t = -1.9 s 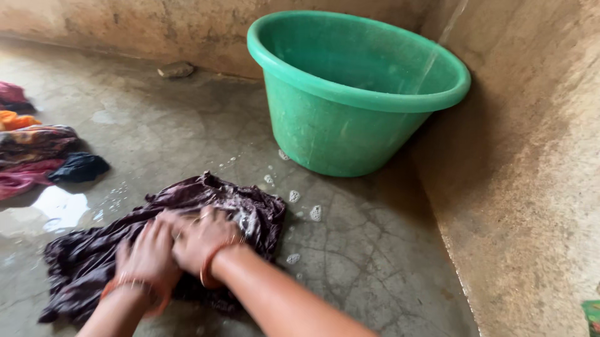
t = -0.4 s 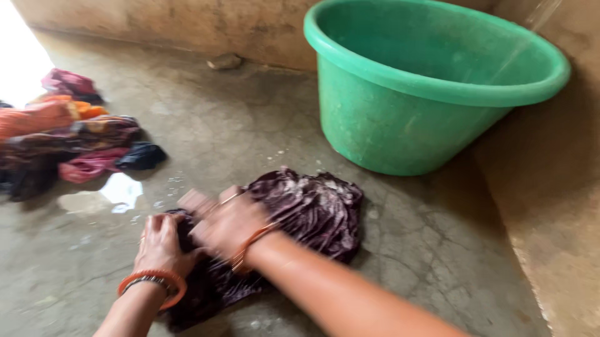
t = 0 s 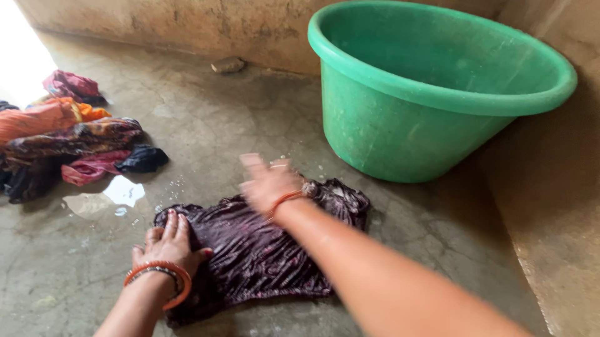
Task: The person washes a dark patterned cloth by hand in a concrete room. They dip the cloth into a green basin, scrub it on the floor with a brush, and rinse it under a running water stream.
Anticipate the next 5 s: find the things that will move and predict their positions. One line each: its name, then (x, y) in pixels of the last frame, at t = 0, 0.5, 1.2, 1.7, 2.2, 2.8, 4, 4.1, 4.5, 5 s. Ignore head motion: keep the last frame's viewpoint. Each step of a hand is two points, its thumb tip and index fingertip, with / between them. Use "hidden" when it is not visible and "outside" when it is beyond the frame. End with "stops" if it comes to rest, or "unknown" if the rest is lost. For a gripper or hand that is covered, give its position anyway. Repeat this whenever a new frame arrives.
dark purple patterned cloth: (258, 251) (260, 248) (255, 254) (258, 258) (237, 253) (237, 267) (247, 247) (243, 249) (254, 248) (243, 255)
oval beige scrub brush: hidden hidden (235, 190) (266, 192) (237, 171) hidden hidden hidden hidden (284, 205)
left hand: (210, 254)/(180, 215) (214, 256)/(187, 213) (242, 235)/(227, 207) (243, 235)/(244, 217) (186, 234)/(176, 202) (216, 229)/(199, 192) (221, 226)/(204, 198) (224, 226)/(207, 199) (228, 226)/(211, 199) (248, 251)/(241, 212)
right hand: (244, 186)/(248, 156) (261, 176)/(270, 149) (224, 198)/(222, 170) (253, 204)/(252, 177) (222, 161)/(248, 144) (187, 217)/(206, 190) (247, 173)/(251, 147) (255, 163)/(259, 138) (265, 162)/(270, 135) (271, 214)/(285, 188)

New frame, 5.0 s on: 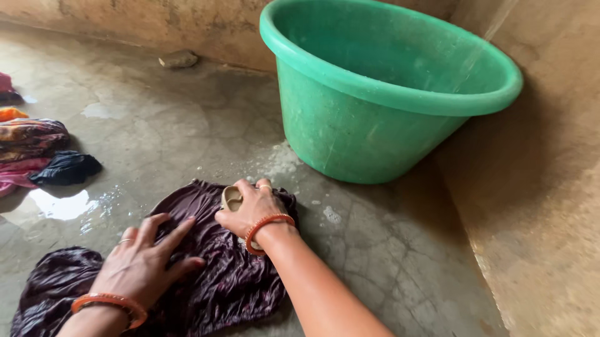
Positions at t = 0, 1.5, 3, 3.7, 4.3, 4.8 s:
dark purple patterned cloth: (192, 262) (161, 221) (112, 250) (128, 242) (140, 248) (127, 240)
oval beige scrub brush: (239, 206) (209, 159) hidden hidden (166, 196) (134, 227)
left hand: (198, 258)/(191, 215) (179, 250)/(110, 216) (123, 266)/(90, 235) (130, 259)/(93, 228) (141, 263)/(107, 232) (142, 250)/(110, 217)
right hand: (223, 216)/(242, 188) (187, 167)/(197, 143) (183, 203)/(182, 176) (204, 175)/(211, 156) (141, 210)/(138, 187) (116, 241)/(120, 208)

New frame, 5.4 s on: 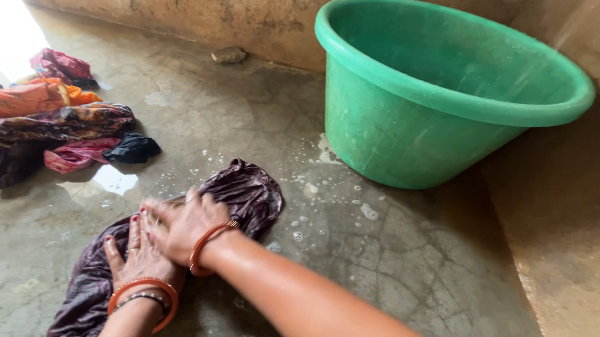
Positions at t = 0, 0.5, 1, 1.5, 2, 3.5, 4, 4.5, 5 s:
dark purple patterned cloth: (169, 236) (183, 236) (158, 252) (143, 251) (199, 258) (194, 226) (198, 238) (202, 250) (203, 225)
oval beige scrub brush: (171, 213) (238, 182) (205, 216) (261, 163) stops
left hand: (171, 245)/(152, 214) (182, 241)/(164, 208) (146, 250)/(130, 215) (106, 245)/(70, 217) (159, 200)/(150, 190) (178, 203)/(174, 204) (186, 206)/(185, 218) (194, 216)/(180, 221) (202, 205)/(196, 209)
right hand: (144, 227)/(146, 200) (224, 189)/(232, 167) (194, 230)/(206, 199) (191, 226)/(205, 189) (155, 200)/(164, 199) (210, 189)/(209, 211) (211, 202)/(212, 210) (206, 219)/(218, 227) (220, 203)/(230, 209)

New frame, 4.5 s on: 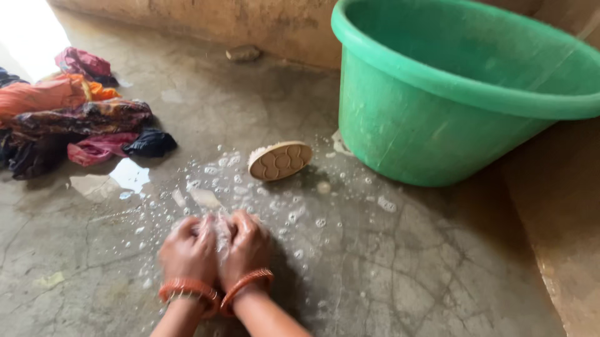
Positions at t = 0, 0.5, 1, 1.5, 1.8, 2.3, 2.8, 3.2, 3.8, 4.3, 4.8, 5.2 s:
dark purple patterned cloth: (217, 245) (220, 222) (223, 219) outside outside hidden hidden hidden outside (45, 183) (153, 222) (153, 222)
left hand: (210, 211)/(197, 216) (218, 200)/(212, 205) (212, 201)/(213, 195) (34, 125)/(100, 112) (8, 118)/(70, 104) (29, 128)/(64, 126) outside (80, 145)/(92, 123) (75, 172)/(78, 162) (76, 171)/(86, 177) (154, 163)/(172, 164) (92, 115)/(109, 110)
right hand: (222, 213)/(234, 223) (236, 198)/(246, 205) (222, 206)/(226, 205) (59, 252)/(52, 198) outside outside/(45, 126) outside outside (73, 84)/(55, 129) (131, 143)/(115, 153) (184, 153)/(193, 145) (110, 102)/(104, 108)

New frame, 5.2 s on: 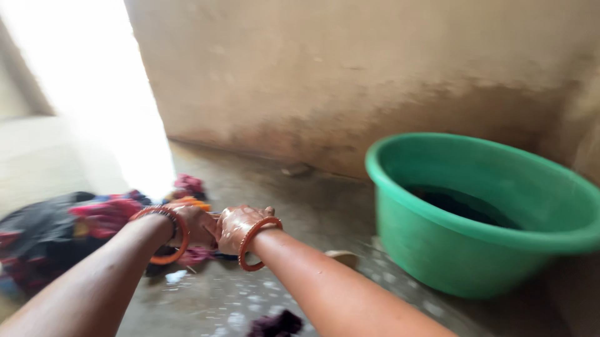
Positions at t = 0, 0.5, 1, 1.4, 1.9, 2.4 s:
small cream plastic container: (0, 309) (0, 309) (0, 309) outside (166, 181) (354, 165)
left hand: (213, 249)/(217, 240) (60, 286)/(58, 274) outside outside/(7, 318) (149, 155)/(161, 147) (341, 136)/(340, 135)
right hand: (227, 243)/(221, 244) (43, 267)/(67, 257) outside outside/(18, 310) (157, 162)/(170, 152) (350, 138)/(355, 131)

